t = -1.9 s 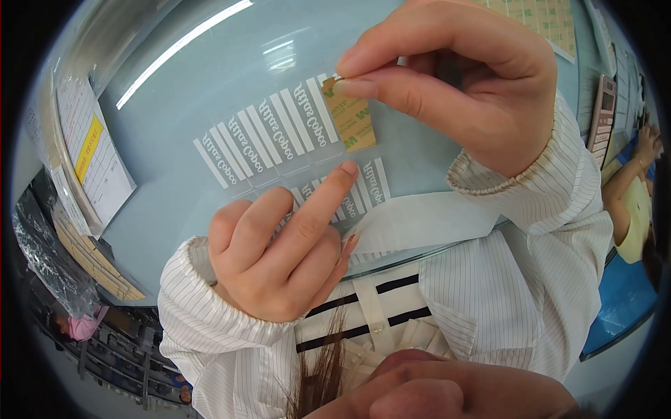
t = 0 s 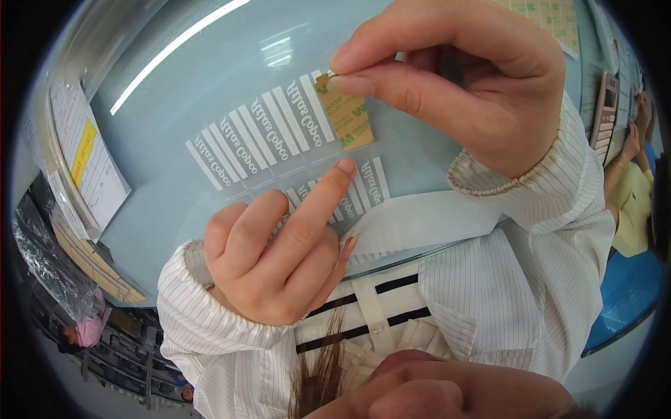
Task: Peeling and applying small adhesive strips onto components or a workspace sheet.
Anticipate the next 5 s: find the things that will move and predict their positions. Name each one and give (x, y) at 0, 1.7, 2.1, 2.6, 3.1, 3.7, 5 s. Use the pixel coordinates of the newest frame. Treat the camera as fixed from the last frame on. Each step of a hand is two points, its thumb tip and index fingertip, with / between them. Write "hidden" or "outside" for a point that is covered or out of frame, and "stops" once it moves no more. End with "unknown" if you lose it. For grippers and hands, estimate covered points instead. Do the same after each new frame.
tan 3M adhesive strip: (348, 115) (353, 111) (364, 111) (361, 109) (356, 98) (363, 99) (354, 90)
white backing paper strip: (421, 220) (427, 219) (427, 222) (429, 218) (424, 205) (419, 205) (414, 184)
left hand: (316, 239)/(302, 243) (317, 236)/(302, 231) (319, 239)/(301, 232) (330, 222)/(308, 232) (321, 212)/(297, 212) (318, 221)/(284, 205) (294, 147)/(276, 151)
right hand: (375, 93)/(344, 62) (375, 78)/(367, 57) (391, 76)/(382, 53) (379, 69)/(364, 52) (384, 72)/(370, 56) (385, 69)/(373, 56) (382, 14)/outside

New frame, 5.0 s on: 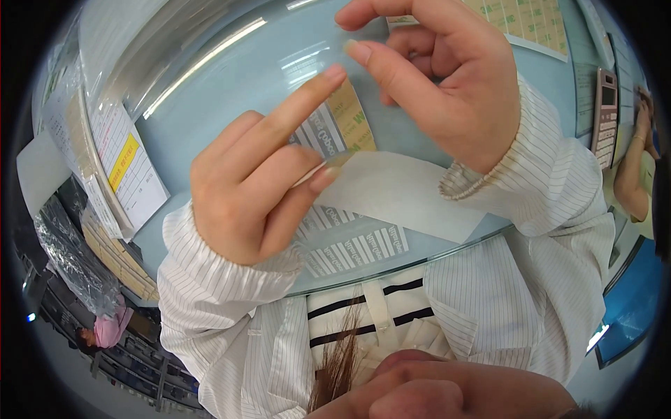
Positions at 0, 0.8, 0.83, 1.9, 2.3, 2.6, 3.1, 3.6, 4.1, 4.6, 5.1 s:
tan 3M adhesive strip: hidden (341, 258) (341, 253) (350, 273) (337, 121) (330, 133) (320, 135) stops
white backing paper strip: (404, 193) (391, 254) (390, 251) (379, 204) (407, 201) (411, 200) (408, 200) stops
left hand: (305, 164)/(291, 167) (336, 260)/(334, 249) (337, 264)/(334, 251) (322, 220)/(309, 237) (332, 233)/(321, 236) (327, 232)/(314, 234) (323, 232)/(308, 237) (322, 233)/(308, 236) (325, 234)/(308, 236) (323, 233)/(301, 238) (326, 228)/(306, 231)
right hand: (367, 53)/(354, 26) (363, 238)/(352, 236) (362, 234)/(351, 232) (388, 246)/(357, 251) (348, 77)/(333, 63) (342, 95)/(329, 83) (328, 108)/(317, 96) (325, 112)/(313, 97) (325, 109)/(313, 95) (324, 109)/(313, 97) (327, 105)/(323, 94)

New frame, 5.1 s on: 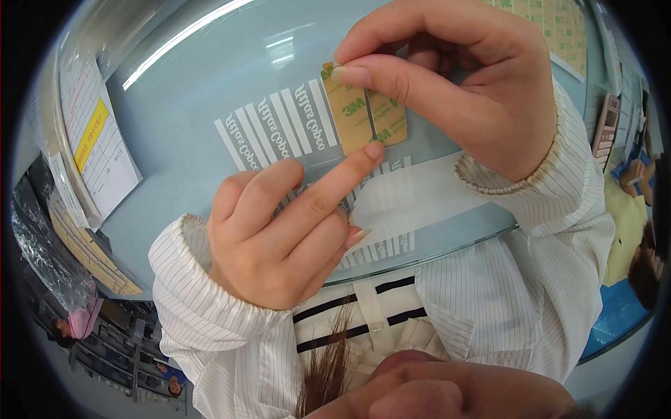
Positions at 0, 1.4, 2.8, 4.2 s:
tan 3M adhesive strip: (349, 111) (354, 96) (335, 103) (335, 103)
tan 3M adhesive strip: hidden (331, 178) (325, 239) (326, 248)
white backing paper strip: (421, 199) (406, 162) (377, 231) (387, 178)
left hand: (329, 222)/(308, 225) (307, 148)/(274, 166) (328, 260)/(322, 240) (311, 227)/(306, 233)
right hand: (368, 77)/(361, 63) (370, 55)/(365, 36) (361, 197)/(355, 198) (378, 231)/(338, 243)

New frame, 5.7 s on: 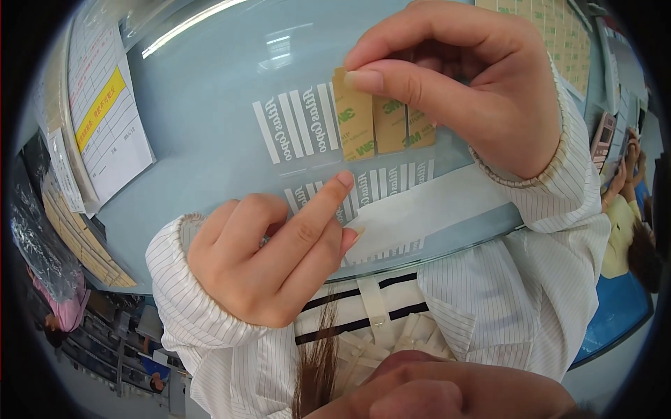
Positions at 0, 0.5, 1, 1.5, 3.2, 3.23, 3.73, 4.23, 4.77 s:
tan 3M adhesive strip: (354, 117) (359, 118) (356, 118) (356, 117) (357, 109) (358, 108) (351, 108) (339, 111) (339, 111)
right hand: (371, 86)/(357, 73) (372, 84)/(355, 71) (370, 84)/(357, 71) (374, 83)/(360, 69) (375, 75)/(376, 66) (374, 74)/(375, 65) (371, 72)/(374, 61) (368, 35)/(368, 4) outside

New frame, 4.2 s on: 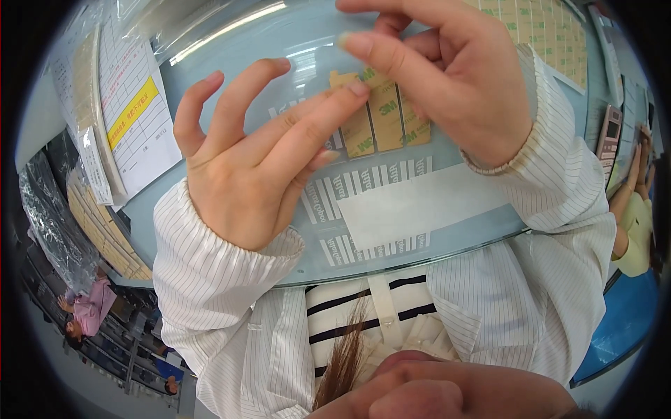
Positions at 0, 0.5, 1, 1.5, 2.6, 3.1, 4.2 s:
white backing paper strip: (421, 205) (421, 205) (442, 131) (540, 198) hidden hidden hidden
sheet of tan 3M adhesive strips: (540, 37) (540, 37) (540, 37) (540, 37) (525, 16) (529, 23) (211, 291)
left hand: (316, 144)/(341, 94) (307, 120)/(348, 70) (290, 115)/(333, 73) (261, 99)/(303, 66) (271, 112)/(300, 84) (257, 113)/(279, 86) (254, 188)/(238, 171)
right hand: (357, 51)/(358, 23) (430, 4)/outside (488, 181)/(511, 135) (548, 225)/(556, 207) (518, 27)/(528, 2) (545, 37)/(553, 17) (343, 166)/(323, 153)

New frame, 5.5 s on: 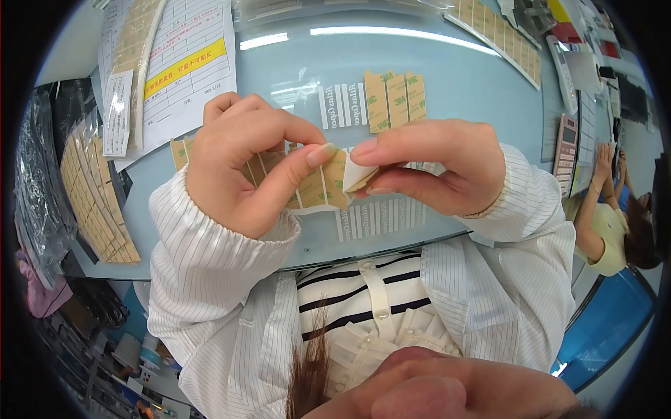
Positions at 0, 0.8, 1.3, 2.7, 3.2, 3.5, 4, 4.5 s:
tan 3M adhesive strip: (362, 180) (371, 189) (377, 103) (358, 109) stops
sheet of tan 3M adhesive strips: (278, 174) (300, 183) (308, 212) (349, 223) stops
left hand: (312, 158)/(309, 157) (316, 149)/(306, 153) (332, 198)/(327, 197) (318, 213)/(312, 202) unknown
right hand: (380, 181)/(358, 155) (402, 185)/(390, 185) (390, 69)/(381, 58) (373, 86)/(365, 82) (372, 89)/(361, 83) (376, 85)/(366, 78) stops

